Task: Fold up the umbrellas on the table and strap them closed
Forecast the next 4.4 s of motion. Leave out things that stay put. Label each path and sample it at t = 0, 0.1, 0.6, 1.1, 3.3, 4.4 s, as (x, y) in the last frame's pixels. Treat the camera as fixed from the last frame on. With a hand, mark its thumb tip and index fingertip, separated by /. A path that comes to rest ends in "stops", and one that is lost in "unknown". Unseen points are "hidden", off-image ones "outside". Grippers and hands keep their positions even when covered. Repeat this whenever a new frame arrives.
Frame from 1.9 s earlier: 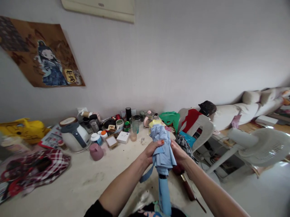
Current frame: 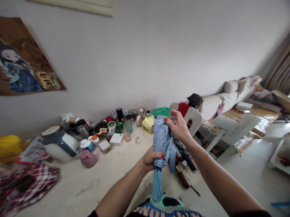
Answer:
light blue folding umbrella: (160, 151) (154, 146) (149, 145) (149, 146) (163, 162) (154, 155)
left hand: (164, 157)/(167, 153) (159, 151)/(162, 146) (151, 150)/(153, 147) (152, 153)/(154, 143) (168, 174)/(166, 170) (162, 159)/(160, 156)
right hand: (165, 119)/(168, 114) (165, 132)/(169, 124) (173, 142)/(176, 149) (179, 138)/(183, 146) (163, 154)/(165, 159) (164, 153)/(166, 159)

